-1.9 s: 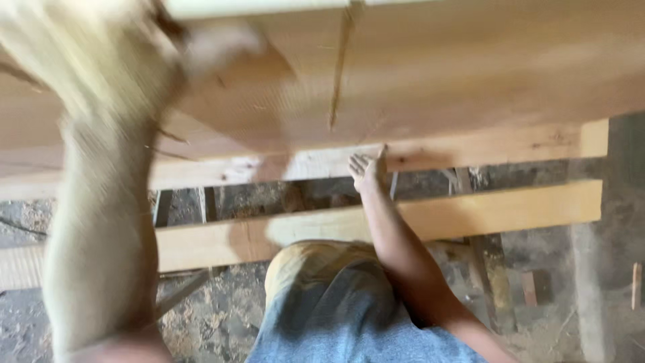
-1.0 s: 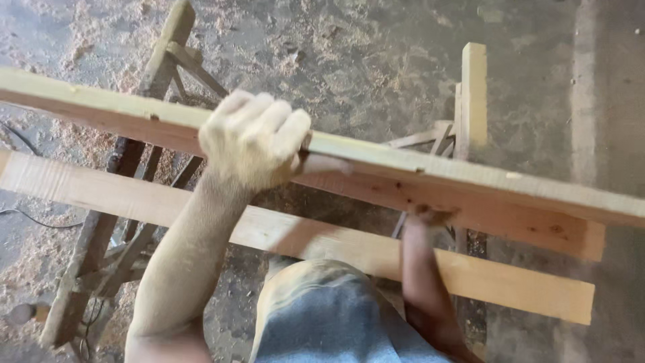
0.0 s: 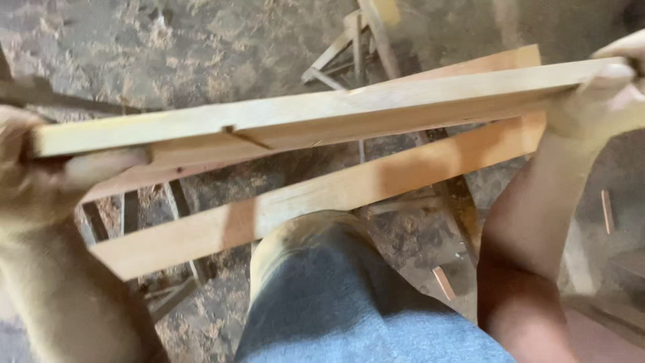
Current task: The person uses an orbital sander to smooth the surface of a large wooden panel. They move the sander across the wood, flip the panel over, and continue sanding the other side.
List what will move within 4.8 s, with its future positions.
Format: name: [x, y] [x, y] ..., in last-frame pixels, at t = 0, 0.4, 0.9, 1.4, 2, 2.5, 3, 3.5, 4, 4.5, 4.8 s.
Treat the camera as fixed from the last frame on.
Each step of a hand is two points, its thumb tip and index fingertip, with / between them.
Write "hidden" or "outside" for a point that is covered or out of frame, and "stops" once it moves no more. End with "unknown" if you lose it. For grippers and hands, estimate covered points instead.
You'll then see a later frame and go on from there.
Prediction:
large grooved wooden panel: [302, 126] [264, 135] [268, 142] [271, 144] [297, 166] [298, 142] [300, 143] [308, 140] [295, 142] [292, 143] [283, 132]
left hand: [143, 166]/[52, 169] [180, 147]/[84, 140] [176, 194]/[84, 156] [136, 244]/[46, 228] [198, 84]/[140, 106] [244, 43]/[216, 58] [256, 55]/[234, 68] [266, 63]/[243, 68] [237, 71]/[211, 71] [153, 245]/[134, 269] [169, 267]/[178, 266]
right hand: [544, 73]/[519, 81] [359, 146]/[342, 152] [314, 166]/[299, 181] [358, 183]/[342, 194] [420, 190]/[399, 190] [415, 197]/[397, 194] [406, 207]/[393, 211] [411, 210]/[399, 215] [404, 202]/[390, 212] [413, 177]/[402, 181] [388, 203]/[385, 197]

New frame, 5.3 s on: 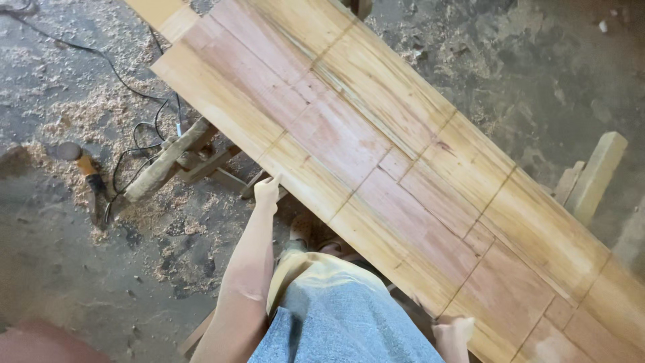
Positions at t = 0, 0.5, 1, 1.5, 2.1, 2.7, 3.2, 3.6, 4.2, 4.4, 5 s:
large grooved wooden panel: [423, 182] [417, 187] [417, 187] [417, 187] [417, 187] [417, 187] [417, 187] [417, 187] [417, 187] [417, 187] [626, 191]
orange and black disc sander: [89, 169] [89, 169] [89, 169] [89, 169] [89, 169] [130, 140] [175, 222] [207, 229] [469, 287] [501, 351] [386, 314]
left hand: [281, 171]/[282, 173] [284, 171]/[288, 178] [267, 183]/[263, 183] [125, 164]/[129, 171] [127, 159]/[105, 154] [147, 159]/[129, 154] [197, 249]/[209, 242] [254, 285]/[277, 255] [382, 298]/[381, 273] [386, 181]/[375, 180] [331, 54]/[327, 64]
right hand: [441, 303]/[448, 302] [427, 252]/[445, 257] [374, 196]/[389, 189] [217, 149]/[225, 137] [257, 160]/[263, 154] [233, 190]/[241, 190] [237, 249]/[241, 256] [249, 241]/[254, 223] [490, 289]/[465, 261] [525, 360]/[503, 328] [415, 344]/[392, 311]

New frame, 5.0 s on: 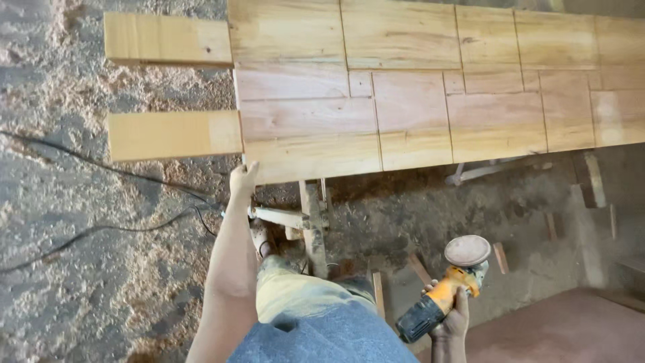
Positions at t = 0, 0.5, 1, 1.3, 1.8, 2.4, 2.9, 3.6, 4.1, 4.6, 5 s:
large grooved wooden panel: [479, 86] [476, 115] [470, 131] stops
orange and black disc sander: [445, 292] [413, 312] [387, 251] [381, 229] [398, 242] [280, 254] [374, 223] [298, 220] [274, 230] [329, 216] [280, 229]
left hand: [255, 165]/[255, 169] [244, 171]/[246, 175] [348, 254]/[342, 250] [406, 265]/[398, 260] [404, 277]/[407, 277] [296, 267]/[310, 261] [381, 231]/[381, 242] [296, 229]/[303, 239] [287, 236]/[301, 233] [335, 226]/[338, 242] [296, 232]/[311, 235]
right hand: [467, 289]/[441, 281] [431, 304]/[414, 290] [411, 241]/[396, 236] [408, 226]/[391, 224] [426, 228]/[399, 230] [282, 252]/[285, 251] [381, 207]/[370, 215] [295, 203]/[288, 213] [274, 219]/[271, 224] [339, 199]/[328, 210] [284, 212]/[280, 223]

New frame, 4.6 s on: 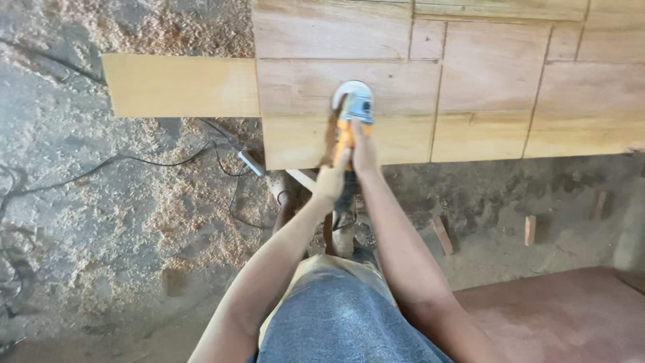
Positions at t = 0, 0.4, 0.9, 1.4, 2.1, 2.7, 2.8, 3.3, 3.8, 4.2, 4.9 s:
orange and black disc sander: [350, 139] [293, 140] [327, 142] [411, 139] [240, 112] [410, 115] [400, 106] [255, 94] [354, 117] [329, 119] [391, 133]
left hand: [346, 154]/[348, 172] [297, 151]/[317, 157] [331, 153]/[344, 152] [410, 150]/[398, 166] [241, 126]/[259, 129] [407, 124]/[397, 143] [397, 120]/[389, 141] [250, 108]/[273, 117] [351, 126]/[355, 142] [334, 131]/[351, 132] [386, 147]/[376, 159]
right hand: [358, 122]/[344, 133] [288, 125]/[285, 136] [320, 132]/[326, 136] [425, 121]/[405, 130] [226, 100]/[232, 107] [421, 91]/[402, 105] [410, 87]/[390, 101] [236, 73]/[241, 90] [357, 98]/[345, 112] [328, 109]/[325, 116] [400, 116]/[383, 127]

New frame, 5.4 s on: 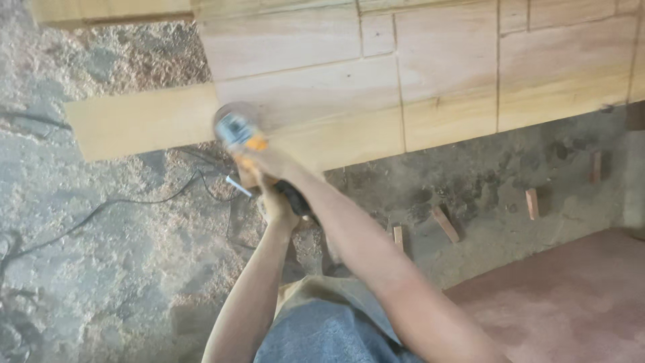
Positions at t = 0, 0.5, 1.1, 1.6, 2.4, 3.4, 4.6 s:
orange and black disc sander: [254, 158] [381, 144] [274, 162] [405, 131] [402, 149] [354, 159] [346, 160]
left hand: [260, 172]/[281, 165] [382, 156]/[377, 166] [283, 174]/[297, 162] [400, 135]/[394, 152] [404, 160]/[405, 171] [357, 171]/[365, 172] [348, 173]/[366, 182]
right hand: [243, 149]/[251, 153] [383, 128]/[370, 142] [271, 153]/[279, 159] [411, 111]/[393, 121] [407, 132]/[394, 143] [352, 147]/[349, 158] [342, 150]/[337, 161]

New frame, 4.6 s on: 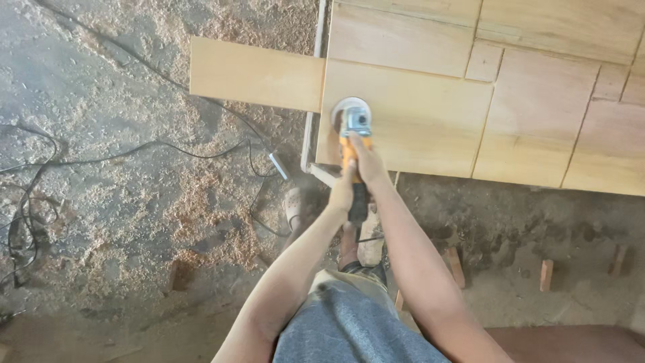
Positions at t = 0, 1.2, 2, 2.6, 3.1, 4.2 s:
orange and black disc sander: [355, 149] [418, 174] [324, 170] [414, 195] [400, 177] [358, 190]
left hand: [351, 162]/[366, 178] [413, 185]/[409, 195] [315, 181]/[335, 194] [410, 201]/[417, 213] [396, 189]/[395, 200] [351, 198]/[359, 201]
right hand: [354, 136]/[346, 146] [428, 159]/[411, 167] [314, 157]/[315, 159] [418, 181]/[408, 190] [406, 163]/[393, 174] [353, 177]/[345, 184]

